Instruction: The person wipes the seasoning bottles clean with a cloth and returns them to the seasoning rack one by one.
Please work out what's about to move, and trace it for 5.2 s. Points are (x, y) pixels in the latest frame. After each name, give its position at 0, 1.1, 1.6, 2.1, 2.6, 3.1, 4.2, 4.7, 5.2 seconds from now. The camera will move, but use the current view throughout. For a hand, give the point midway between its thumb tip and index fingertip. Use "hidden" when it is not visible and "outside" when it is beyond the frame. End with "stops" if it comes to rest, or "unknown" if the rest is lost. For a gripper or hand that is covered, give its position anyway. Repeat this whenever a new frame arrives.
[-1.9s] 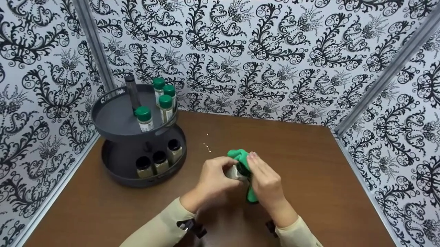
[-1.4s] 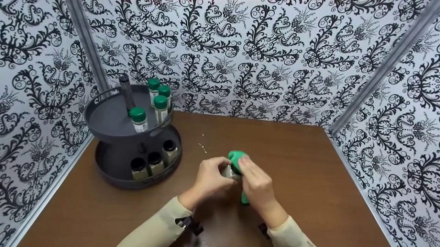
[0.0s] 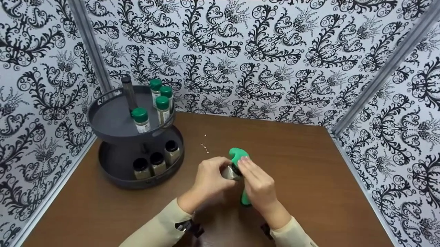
black-capped glass seasoning bottle: (232, 172) (233, 172) (233, 171) (228, 173) (231, 166) (228, 161) (228, 161) (228, 161) (231, 165)
green cleaning cloth: (238, 158) (243, 157) (240, 158) (237, 159) (243, 180) (237, 182) (235, 187) (234, 188) (238, 184)
left hand: (237, 176) (239, 175) (237, 175) (235, 175) (236, 167) (233, 163) (233, 163) (233, 164) (237, 167)

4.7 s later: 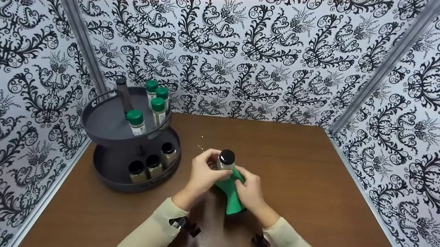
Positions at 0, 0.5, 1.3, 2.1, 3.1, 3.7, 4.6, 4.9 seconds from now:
black-capped glass seasoning bottle: (225, 163) (229, 167) (229, 168) (229, 167) (228, 165) (224, 165) (215, 166) (215, 167)
green cleaning cloth: (232, 190) (236, 187) (243, 180) (233, 193) (236, 187) (240, 184) (250, 172) (251, 171)
left hand: (231, 166) (235, 169) (234, 170) (234, 170) (233, 168) (228, 168) (218, 169) (214, 167)

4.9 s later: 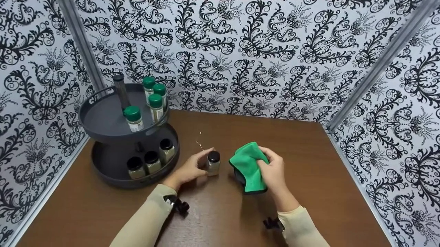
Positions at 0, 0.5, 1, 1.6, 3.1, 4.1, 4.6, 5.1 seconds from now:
black-capped glass seasoning bottle: (213, 163) (213, 165) (212, 167) (224, 161) (224, 161) (226, 162) (226, 160) (225, 158)
green cleaning cloth: (248, 167) (247, 168) (245, 170) (239, 181) (233, 185) (239, 179) stops
left hand: (212, 163) (215, 167) (212, 169) (226, 164) stops
right hand: (258, 154) (257, 156) (254, 158) (240, 166) (237, 168) (241, 164) stops

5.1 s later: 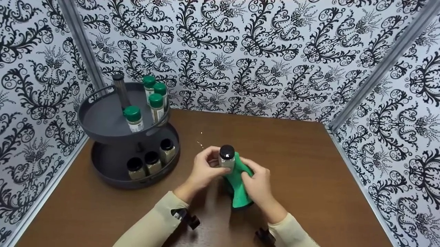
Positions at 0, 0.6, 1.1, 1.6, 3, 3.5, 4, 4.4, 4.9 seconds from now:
black-capped glass seasoning bottle: (226, 159) (228, 161) (225, 160) (214, 160) (217, 167) stops
green cleaning cloth: (238, 180) (240, 177) (246, 172) (254, 165) (243, 167) (227, 171) (231, 173) stops
left hand: (229, 164) (230, 164) (227, 164) (216, 165) (217, 169) stops
right hand: (242, 166) (245, 164) (252, 160) (265, 154) (250, 155) (228, 158) (232, 164) (232, 169) (231, 165)

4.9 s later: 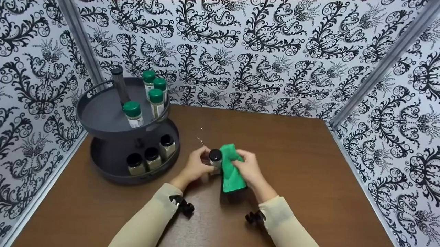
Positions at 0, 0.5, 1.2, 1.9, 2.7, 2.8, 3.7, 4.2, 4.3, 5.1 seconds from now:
black-capped glass seasoning bottle: (215, 161) (218, 154) (220, 152) (219, 150) (220, 151) (221, 151) (221, 152) (220, 152) (220, 152) (218, 149)
left hand: (216, 165) (220, 159) (223, 156) (222, 154) (223, 155) (223, 155) (224, 156) (223, 155) stops

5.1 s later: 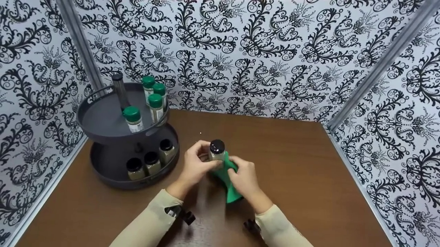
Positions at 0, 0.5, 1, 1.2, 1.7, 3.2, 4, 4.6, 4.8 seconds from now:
black-capped glass seasoning bottle: (217, 153) (213, 156) (213, 161) (213, 162) (212, 162) (222, 155) stops
green cleaning cloth: (227, 178) (246, 159) (248, 158) (250, 157) (249, 159) (233, 176) (228, 179) (230, 177) (236, 170)
left hand: (219, 156) (214, 160) (214, 164) (213, 161) (213, 164) (224, 157) stops
right hand: (230, 163) (255, 149) (259, 147) (260, 146) (259, 147) (234, 158) (232, 162) (234, 161) (238, 156)

